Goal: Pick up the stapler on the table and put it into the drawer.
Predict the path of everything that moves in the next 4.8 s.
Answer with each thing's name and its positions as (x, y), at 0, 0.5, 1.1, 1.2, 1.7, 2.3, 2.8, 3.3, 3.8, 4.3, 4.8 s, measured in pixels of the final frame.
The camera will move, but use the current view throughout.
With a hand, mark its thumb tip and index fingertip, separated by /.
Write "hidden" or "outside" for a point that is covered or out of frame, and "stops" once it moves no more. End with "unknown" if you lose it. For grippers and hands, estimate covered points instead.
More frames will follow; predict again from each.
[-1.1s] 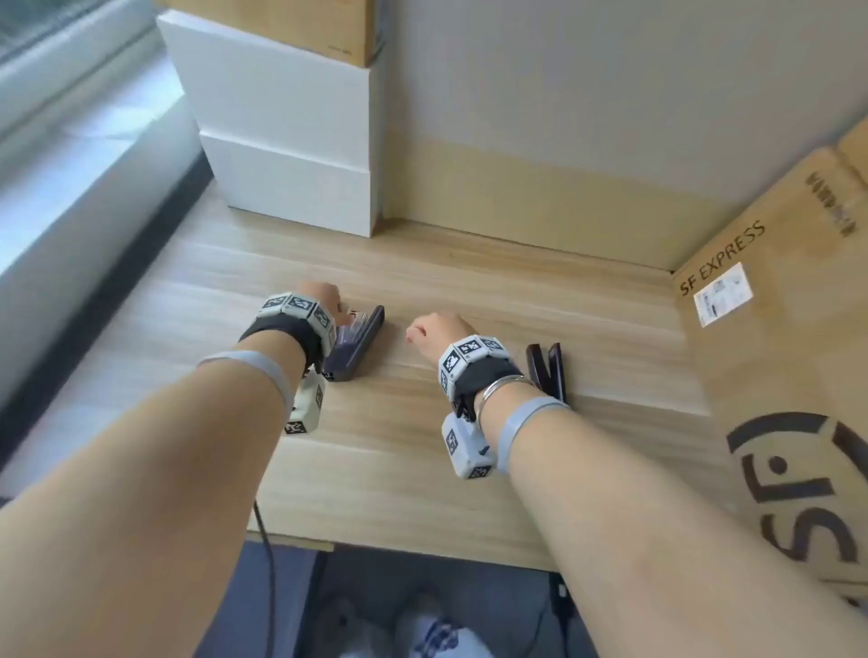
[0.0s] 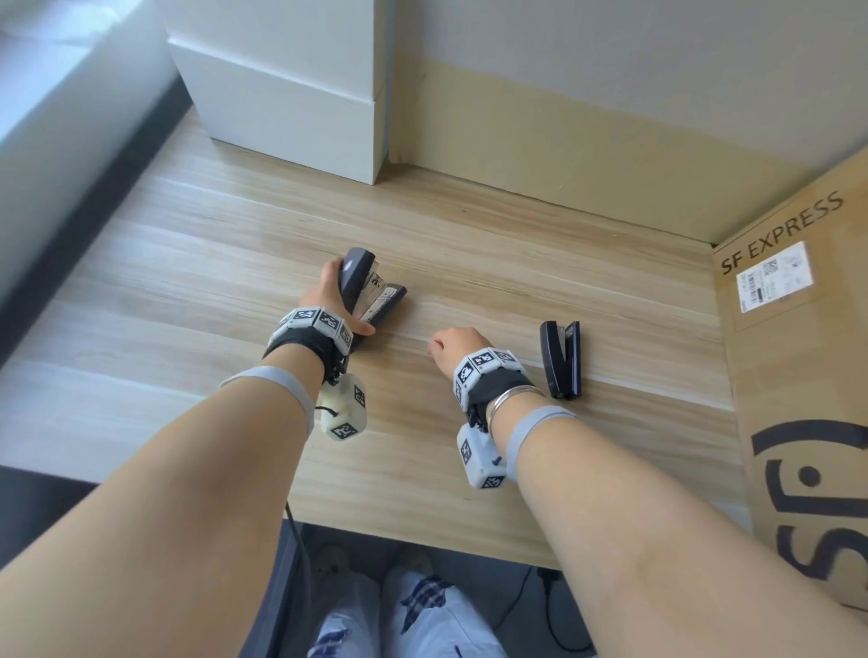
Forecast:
large dark gray stapler: (366, 292) (309, 314) (62, 457) (19, 495) (95, 572) (146, 543) (156, 545) hidden hidden hidden hidden
small black stapler: (560, 360) (560, 360) (560, 360) (560, 360) (560, 360) (560, 360) (560, 360) (560, 360) (560, 360) (560, 340) (476, 337)
left hand: (372, 333)/(339, 265) (310, 360)/(284, 304) (67, 523)/(8, 459) (25, 566)/outside (82, 632)/(50, 583) (140, 582)/(112, 573) (146, 582)/(119, 565) (121, 531)/(132, 519) (272, 415)/(273, 406) (329, 380)/(326, 373) (316, 390)/(314, 383)
right hand: (438, 341)/(437, 357) (409, 357)/(401, 368) (274, 419)/(269, 402) (251, 430)/(245, 406) (211, 440)/(214, 405) (209, 437)/(202, 390) (207, 439)/(201, 391) (246, 429)/(245, 400) (477, 367)/(472, 346) (547, 366)/(564, 323) (477, 368)/(485, 317)

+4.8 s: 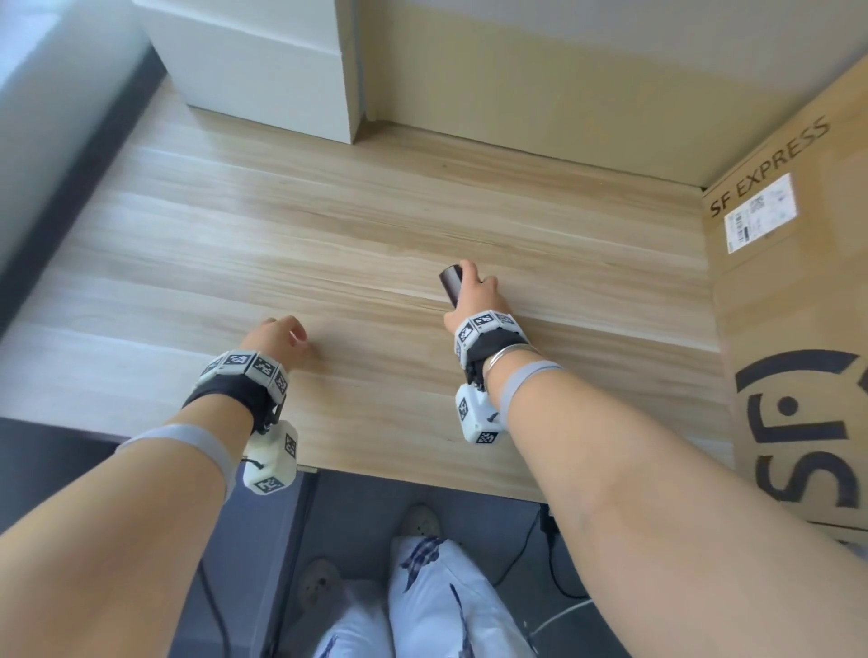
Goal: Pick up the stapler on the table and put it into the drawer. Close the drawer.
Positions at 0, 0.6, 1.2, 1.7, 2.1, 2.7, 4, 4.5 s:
small black stapler: (454, 286) (182, 426) (198, 515) (229, 516) (223, 520) (163, 565) hidden hidden
gray drawer with wooden front: (244, 563) (244, 563) (244, 563) (244, 563) (244, 563) (244, 563) (230, 485) (238, 454)
left hand: (300, 344)/(299, 338) (114, 458)/(126, 448) (96, 548)/(112, 539) (125, 536)/(143, 526) (124, 550)/(142, 540) outside (168, 552)/(125, 549) (191, 506)/(167, 490)
right hand: (455, 316)/(463, 267) (180, 451)/(192, 405) (192, 538)/(228, 507) (209, 517)/(253, 506) (217, 517)/(255, 507) (136, 479)/(140, 491) (218, 365)/(219, 381) (224, 361)/(222, 377)

